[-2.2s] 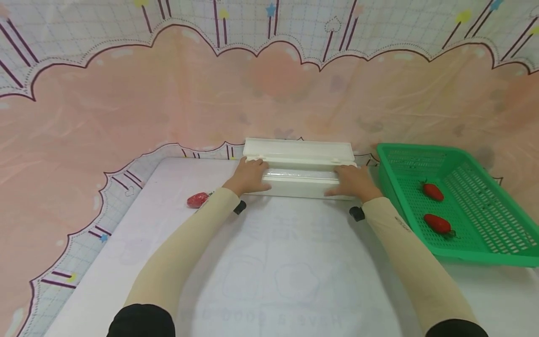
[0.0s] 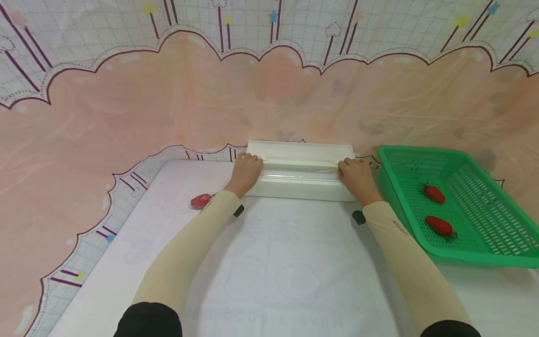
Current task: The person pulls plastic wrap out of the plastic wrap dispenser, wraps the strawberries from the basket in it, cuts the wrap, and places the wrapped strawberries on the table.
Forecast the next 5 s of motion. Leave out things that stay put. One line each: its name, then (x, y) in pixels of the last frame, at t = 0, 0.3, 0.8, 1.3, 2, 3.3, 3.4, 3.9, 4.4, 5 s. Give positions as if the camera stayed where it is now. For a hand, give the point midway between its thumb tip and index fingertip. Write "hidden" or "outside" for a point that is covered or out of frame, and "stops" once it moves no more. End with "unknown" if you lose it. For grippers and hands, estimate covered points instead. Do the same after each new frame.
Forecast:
clear plastic wrap sheet: (301, 174) (301, 173) (301, 173) (301, 173) (302, 173) (302, 164) (302, 164) (303, 158) (303, 156) (304, 153)
left hand: (253, 165) (253, 163) (253, 162) (252, 163) (251, 162) (248, 150) (248, 149) (248, 141) (248, 134) (246, 130)
right hand: (335, 169) (336, 167) (339, 168) (337, 170) (343, 168) (348, 153) (349, 151) (352, 143) (354, 138) (356, 134)

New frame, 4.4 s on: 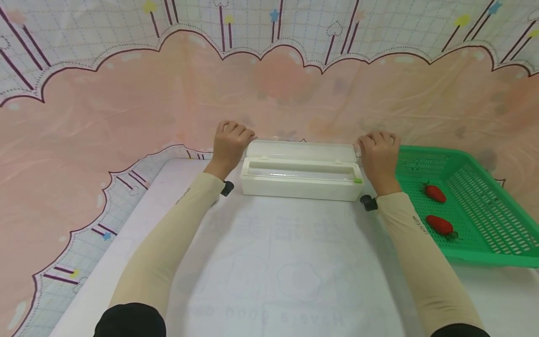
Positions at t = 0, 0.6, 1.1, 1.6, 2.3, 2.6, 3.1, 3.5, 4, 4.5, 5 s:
clear plastic wrap sheet: (304, 155) (305, 153) (305, 152) (307, 155) (305, 187) (302, 207) (300, 214) stops
left hand: (249, 134) (247, 129) (244, 127) (243, 131) (240, 193) (240, 225) (241, 237) (239, 238) (247, 236) (251, 236) (252, 236)
right hand: (355, 138) (357, 134) (361, 130) (367, 132) (367, 195) (357, 229) (346, 243) (345, 245) (344, 242) (342, 242) (357, 216)

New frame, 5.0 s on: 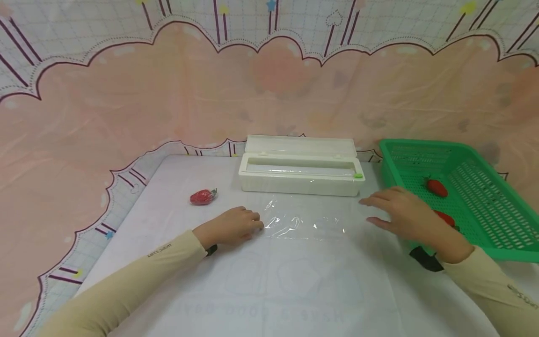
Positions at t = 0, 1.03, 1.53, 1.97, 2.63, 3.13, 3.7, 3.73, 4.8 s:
red strawberry: (446, 218) (446, 218) (446, 218) hidden hidden hidden (421, 214) (421, 214) hidden
right hand: (356, 212) (430, 187) (440, 199) unknown

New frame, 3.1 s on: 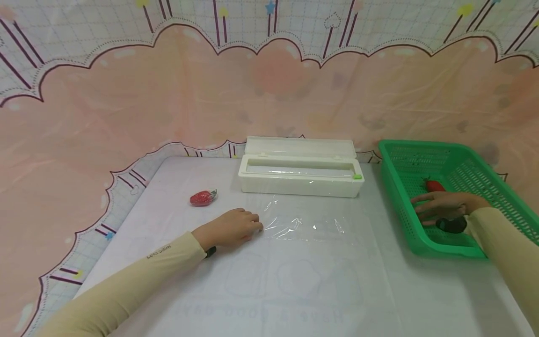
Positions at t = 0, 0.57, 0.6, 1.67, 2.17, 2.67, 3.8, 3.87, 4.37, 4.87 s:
red strawberry: hidden (420, 214) (420, 214) hidden hidden (421, 174) (345, 194) (340, 196) (314, 211) (302, 221)

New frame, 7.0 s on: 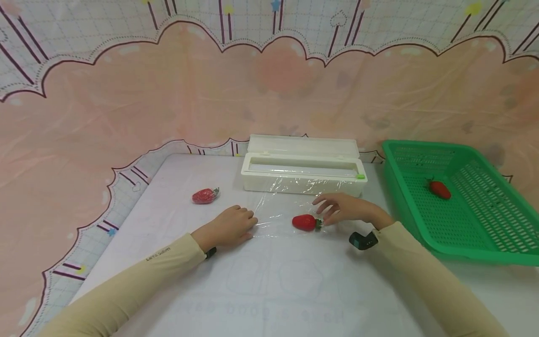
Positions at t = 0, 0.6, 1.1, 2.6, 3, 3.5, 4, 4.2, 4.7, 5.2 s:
clear plastic wrap sheet: (301, 210) (301, 210) (301, 209) (302, 208) (302, 204) (301, 200) (302, 199) (302, 200) (303, 202) (297, 199)
left hand: (247, 231) (246, 232) (241, 235) (242, 221) (242, 213) (242, 206) (244, 206) (252, 201) (271, 206) (258, 202)
right hand: (312, 214) (335, 226) (349, 242) (352, 230) (354, 224) (352, 211) (347, 212) (345, 212) (331, 207) (302, 221)

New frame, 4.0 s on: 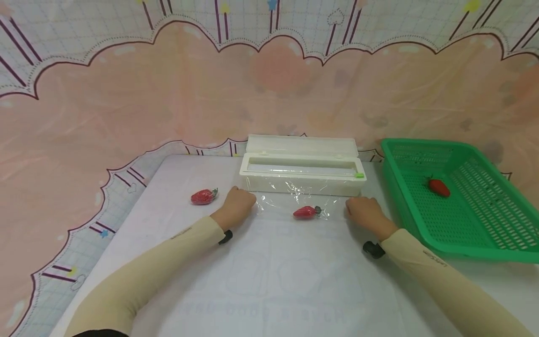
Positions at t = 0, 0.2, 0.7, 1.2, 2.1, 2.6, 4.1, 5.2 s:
red strawberry: (306, 213) (305, 213) (305, 219) (305, 220) (305, 211) (302, 207) (306, 201) (307, 198)
clear plastic wrap sheet: (301, 199) (301, 200) (302, 202) (296, 199) (303, 191) stops
left hand: (243, 206) (251, 201) (270, 206) (257, 203) (297, 213) (295, 206) (295, 201) (297, 199)
right hand: (346, 212) (345, 212) (330, 206) (301, 221) (302, 213) (300, 208) (314, 202) (311, 199)

